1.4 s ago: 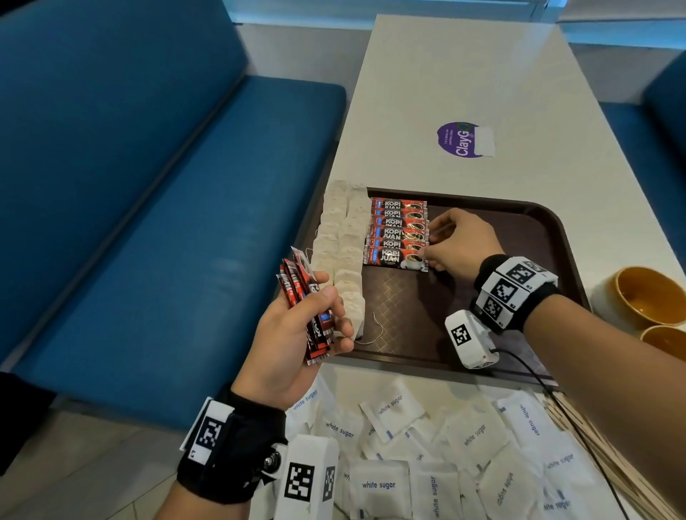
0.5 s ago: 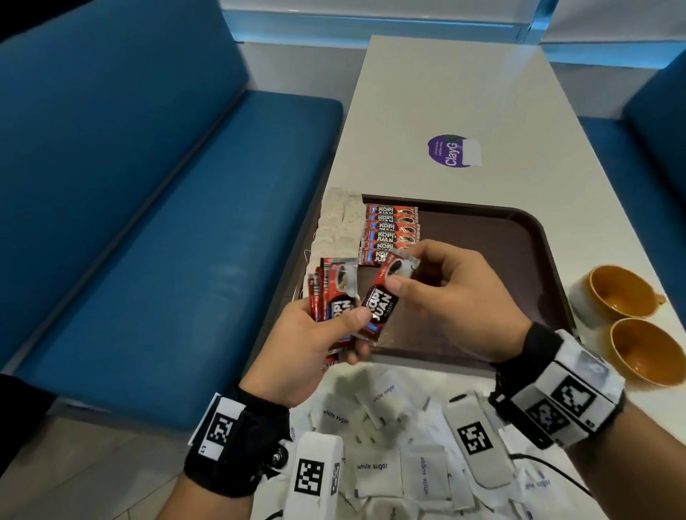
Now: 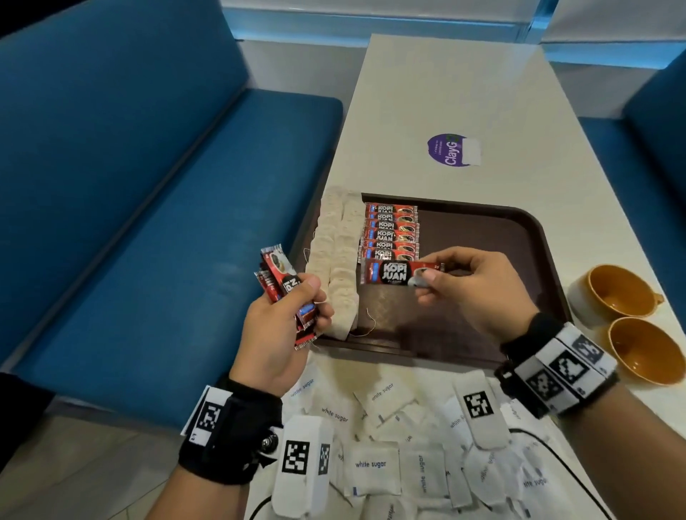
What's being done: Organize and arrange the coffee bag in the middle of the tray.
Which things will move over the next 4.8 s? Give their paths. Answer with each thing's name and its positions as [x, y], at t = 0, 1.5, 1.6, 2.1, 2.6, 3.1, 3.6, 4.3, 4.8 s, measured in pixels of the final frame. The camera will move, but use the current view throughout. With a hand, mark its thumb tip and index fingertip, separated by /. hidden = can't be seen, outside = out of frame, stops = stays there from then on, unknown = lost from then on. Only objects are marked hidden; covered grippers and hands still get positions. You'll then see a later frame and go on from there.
bunch of red coffee sachets: [287, 292] [331, 307] [339, 311] [306, 300] [305, 311] [307, 318] [314, 318] [310, 324] [293, 309]
red Kopi Juan coffee sachet: hidden [341, 301] [358, 305] [383, 302] [393, 273] [388, 278] stops
red Kopi Juan coffee sachet: hidden hidden hidden hidden hidden hidden [319, 311] [377, 279] [353, 288]
left hand: [316, 281]/[316, 283] [346, 317]/[358, 295] [358, 318]/[365, 301] [348, 300]/[345, 300] [332, 314]/[325, 274] [339, 307]/[324, 265] [328, 321]/[331, 271] [344, 298]/[348, 316] [350, 318]/[312, 310]
right hand: [424, 276]/[420, 270] [390, 265]/[394, 255] [380, 270]/[385, 251] [403, 308]/[404, 293] [412, 278]/[413, 270] [400, 287]/[411, 274] [401, 272]/[410, 264] [383, 282]/[395, 275] [390, 328]/[368, 328]

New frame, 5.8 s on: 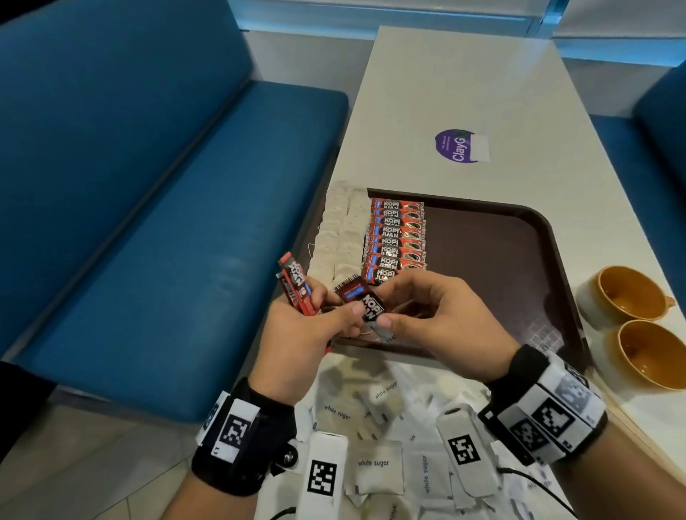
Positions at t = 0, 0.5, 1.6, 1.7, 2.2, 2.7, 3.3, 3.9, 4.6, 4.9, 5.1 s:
bunch of red coffee sachets: [299, 292] [294, 307] [301, 310] [300, 311] [299, 312] [318, 319] [330, 332] [346, 306] [361, 301] [344, 295] [318, 302]
red Kopi Juan coffee sachet: [364, 306] [401, 290] [394, 291] stops
red Kopi Juan coffee sachet: hidden hidden hidden hidden hidden [328, 307] [411, 312] [433, 305] [423, 294] [414, 294] [405, 301]
left hand: [357, 310]/[318, 306] [325, 294]/[316, 298] [332, 302]/[321, 311] [330, 301]/[321, 310] [330, 303]/[321, 310] [331, 319]/[350, 296] [367, 311]/[373, 328] [398, 301]/[388, 293] [403, 285]/[401, 291] [376, 283]/[377, 285] [333, 311]/[345, 283]
right hand: [379, 321]/[381, 301] [416, 294]/[418, 286] [414, 294]/[421, 278] [416, 289]/[424, 275] [416, 277]/[424, 263] [418, 270]/[426, 256] [413, 302]/[420, 286] [473, 327]/[461, 309] [427, 302]/[423, 290] [435, 298]/[427, 286] [428, 304]/[423, 296]

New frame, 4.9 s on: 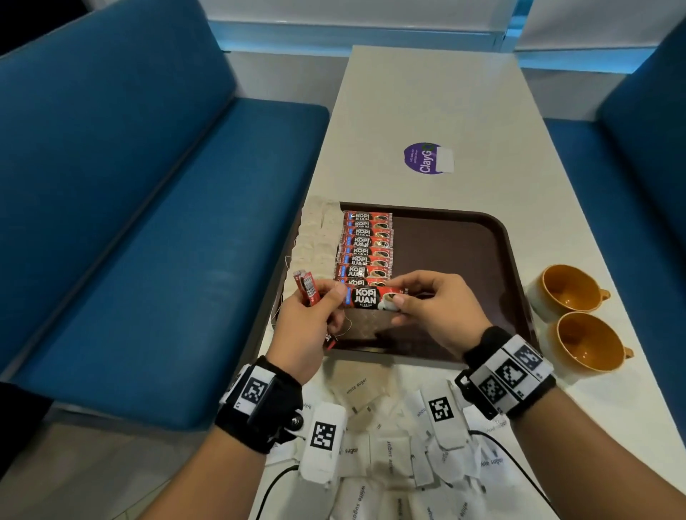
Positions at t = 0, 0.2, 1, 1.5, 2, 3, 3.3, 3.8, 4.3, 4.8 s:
bunch of red coffee sachets: [313, 302] [291, 309] [287, 300] [299, 303] [303, 303] [304, 299] [281, 300] [294, 290] [334, 306] [362, 319]
red Kopi Juan coffee sachet: [373, 298] [371, 305] [364, 309] stops
red Kopi Juan coffee sachet: hidden hidden [296, 294] [346, 298] [338, 292] [380, 311] [367, 318] [365, 321] hidden hidden
left hand: [342, 290]/[342, 292] [305, 316]/[316, 291] [303, 310]/[309, 294] [332, 321]/[330, 311] [341, 321]/[320, 318] [329, 316]/[320, 311] [287, 318]/[314, 296] [297, 306]/[299, 297] [339, 319]/[338, 304] [339, 307]/[342, 296]
right hand: [395, 300]/[388, 290] [393, 306]/[388, 299] [383, 309]/[391, 301] [362, 293]/[359, 278] [343, 324]/[356, 309] [406, 298]/[399, 292] [388, 311]/[389, 305] [383, 321]/[390, 312] [355, 302]/[361, 295] [374, 320]/[370, 295]

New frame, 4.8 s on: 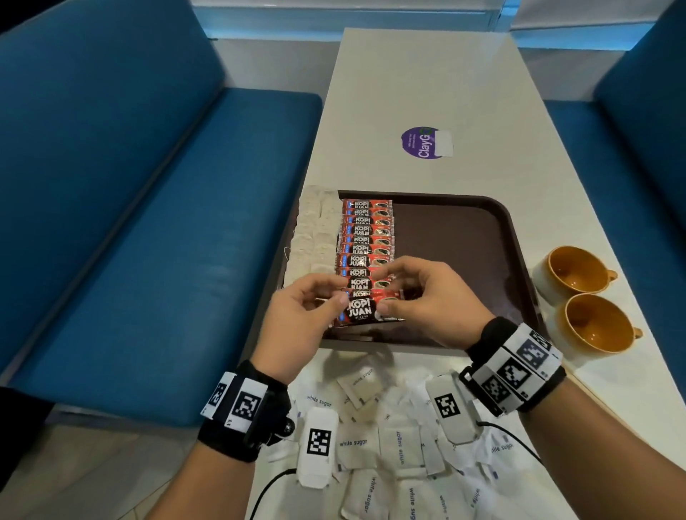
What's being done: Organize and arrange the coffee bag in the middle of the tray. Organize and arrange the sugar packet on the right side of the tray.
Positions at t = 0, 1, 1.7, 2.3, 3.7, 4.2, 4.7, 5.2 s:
bunch of red coffee sachets: [367, 309] [372, 326] stops
bunch of white sugar packets: [352, 419] [352, 419] [352, 419] [352, 419] [316, 456] [328, 456] [311, 439] [296, 426]
left hand: [342, 297]/[345, 286] [365, 360]/[363, 318] [364, 361]/[357, 319] [330, 394]/[342, 387] [316, 474]/[306, 473] [336, 479]/[333, 466] [313, 443]/[304, 446] [301, 422]/[307, 407]
right hand: [379, 309]/[374, 283] [414, 310]/[405, 304] [408, 310]/[402, 302] [434, 371]/[430, 360] [424, 451]/[423, 402] [436, 457]/[443, 449] [406, 419]/[413, 421] [382, 422]/[379, 400]

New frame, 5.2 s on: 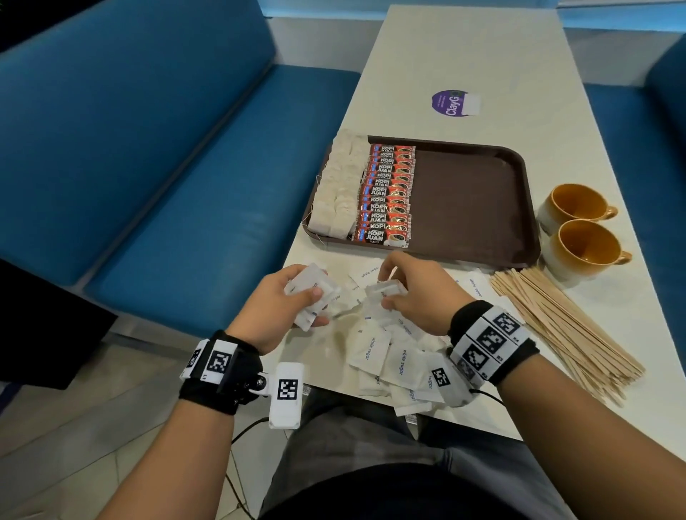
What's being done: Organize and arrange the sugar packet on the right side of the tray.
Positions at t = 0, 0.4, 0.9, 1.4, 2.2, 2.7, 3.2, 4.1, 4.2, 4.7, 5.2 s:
bunch of white sugar packets: [314, 295] [363, 306] [362, 305] [371, 348] [362, 343] [372, 349] [381, 353] [343, 317] [347, 316] [309, 293] [331, 291]
left hand: [319, 289]/[324, 279] [362, 287]/[378, 266] [374, 290]/[384, 259] [374, 361]/[388, 327] [366, 352]/[374, 332] [385, 377]/[381, 329] [379, 368]/[384, 332] [346, 305]/[346, 299] [349, 308]/[347, 300] [307, 279]/[308, 276] [333, 279]/[329, 277]
right hand: [384, 299]/[383, 280] [396, 282]/[398, 265] [385, 290]/[390, 259] [427, 389]/[429, 350] [398, 344]/[392, 308] [405, 323]/[416, 315] [413, 387]/[398, 348] [408, 341]/[412, 323] [403, 326]/[400, 295] [396, 329]/[393, 296] [405, 322]/[407, 305]

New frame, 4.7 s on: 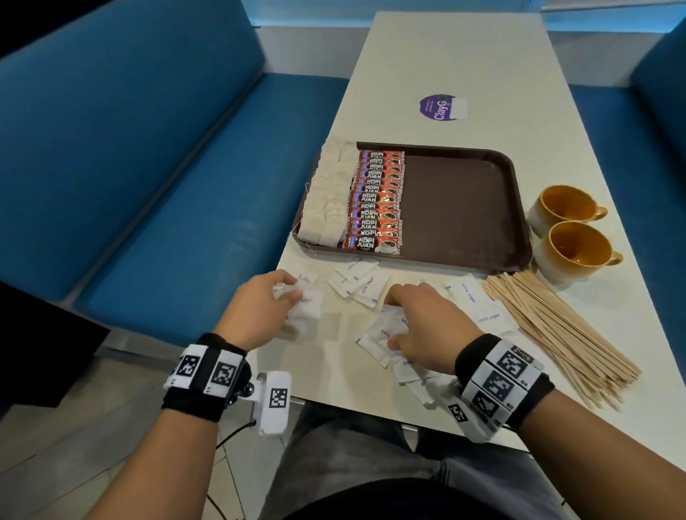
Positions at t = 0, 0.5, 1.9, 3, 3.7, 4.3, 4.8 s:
bunch of white sugar packets: [300, 303] [323, 301] [419, 265] [414, 219] [401, 223] [389, 216] [366, 208]
white sugar packet: hidden hidden hidden [453, 190] [434, 209] [428, 196] [429, 147]
left hand: [297, 289]/[298, 286] [325, 288]/[320, 287] [402, 222]/[439, 237] [427, 220]/[436, 192] [421, 213]/[406, 204] [408, 200]/[397, 194] [375, 192]/[380, 186]
right hand: [389, 337]/[386, 304] [397, 331]/[400, 313] [425, 246]/[415, 213] [456, 194]/[455, 184] [451, 220]/[440, 211] [434, 198]/[432, 187] [435, 138]/[432, 138]

